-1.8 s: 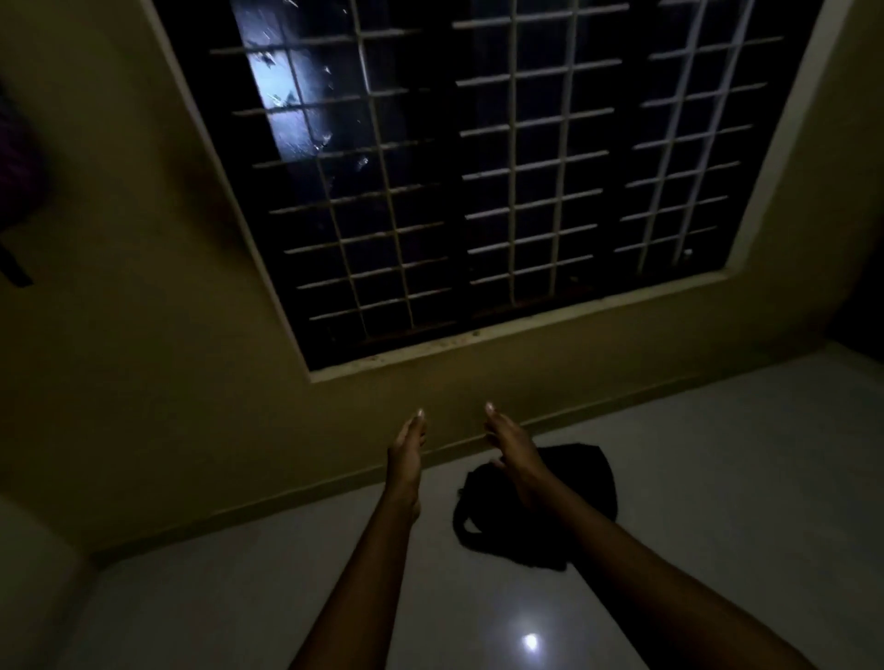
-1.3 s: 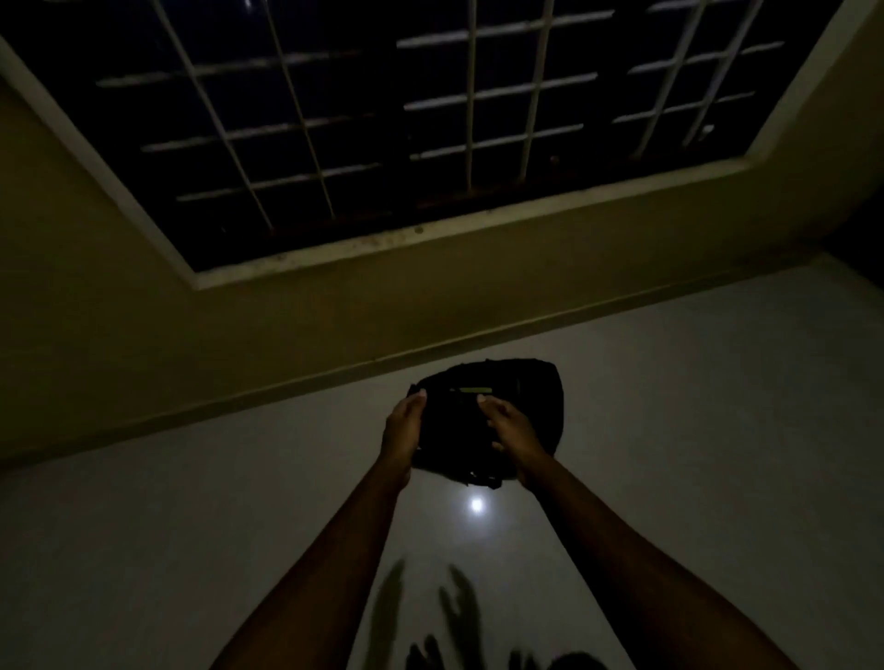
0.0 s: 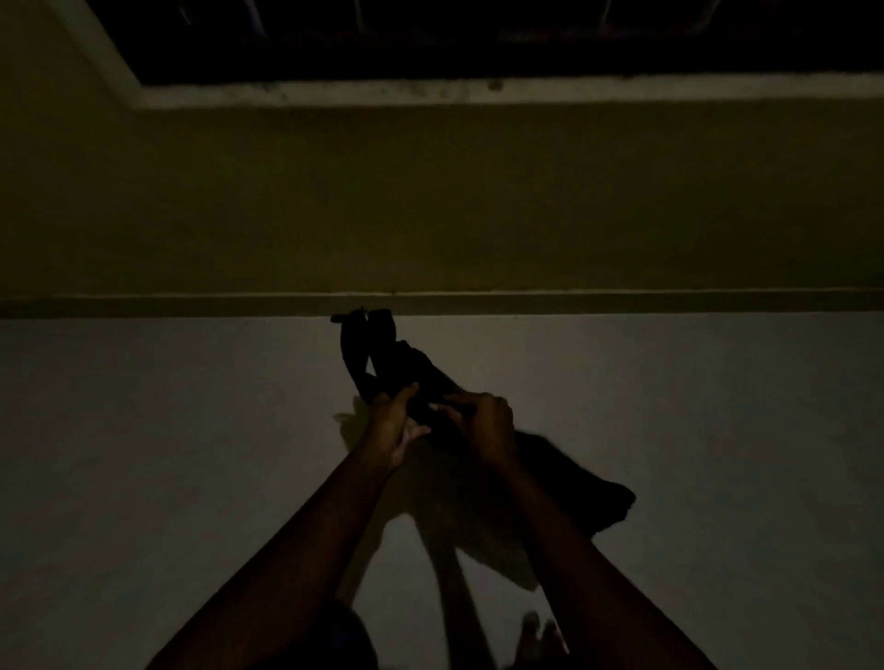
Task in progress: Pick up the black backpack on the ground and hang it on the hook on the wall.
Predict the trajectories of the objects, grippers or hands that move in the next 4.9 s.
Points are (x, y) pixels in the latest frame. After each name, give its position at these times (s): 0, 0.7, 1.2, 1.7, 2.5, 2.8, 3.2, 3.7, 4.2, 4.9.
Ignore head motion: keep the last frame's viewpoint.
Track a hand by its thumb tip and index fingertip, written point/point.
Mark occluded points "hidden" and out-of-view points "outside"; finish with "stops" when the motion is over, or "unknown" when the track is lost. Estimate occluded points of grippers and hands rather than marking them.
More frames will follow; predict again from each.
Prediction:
dark backpack with green zipper pull: (490, 449) hidden hidden hidden outside hidden hidden hidden hidden hidden

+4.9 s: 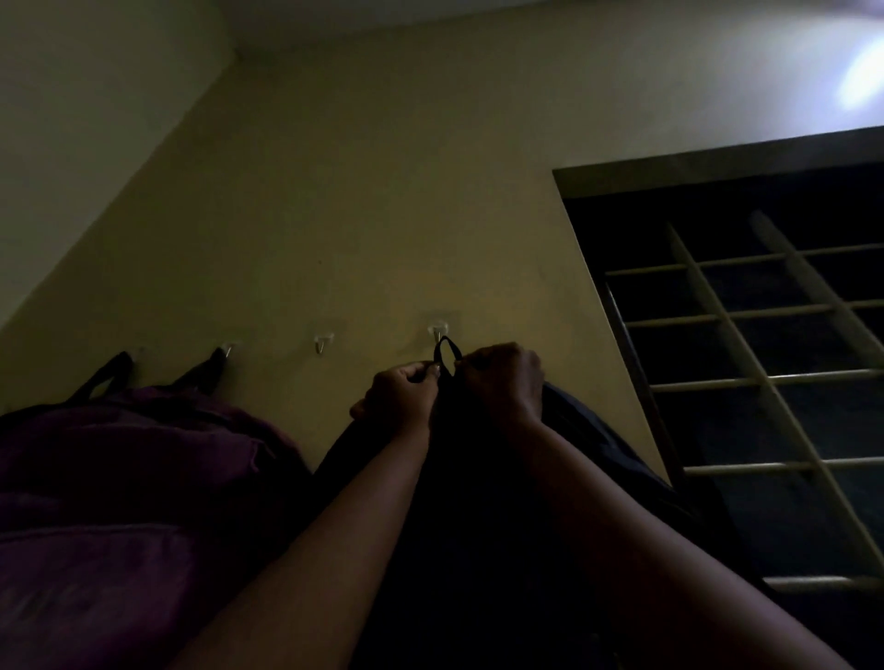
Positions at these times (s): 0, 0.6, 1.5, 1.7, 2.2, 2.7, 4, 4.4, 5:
dark backpack with green zipper pull: (490, 539) (454, 527) outside stops
left hand: (429, 361)/(419, 363) (433, 350)/(403, 360) (410, 394)/(402, 395) (365, 485)/(358, 480) unknown
right hand: (466, 363)/(467, 386) (453, 340)/(468, 348) (505, 404)/(482, 411) (504, 495)/(466, 504) unknown

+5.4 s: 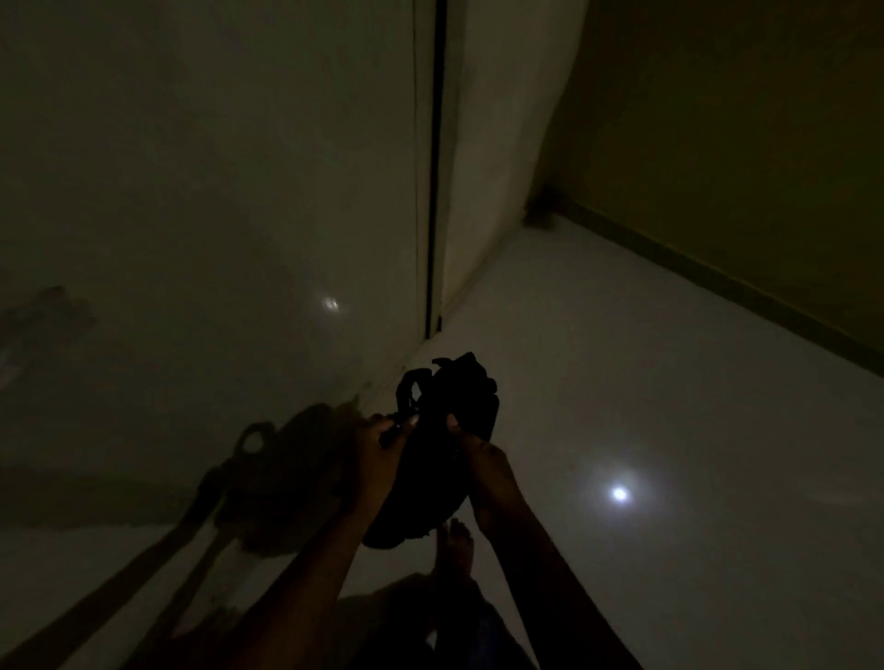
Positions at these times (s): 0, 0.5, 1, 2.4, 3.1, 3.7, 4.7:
black backpack with light piping and logo: (431, 459) (493, 570) (646, 516) outside outside outside outside
left hand: (415, 418)/(415, 434) (504, 469)/(504, 492) (764, 453)/(721, 451) outside outside unknown
right hand: (443, 421)/(438, 426) (569, 548)/(597, 628) (784, 476)/(778, 457) outside outside unknown

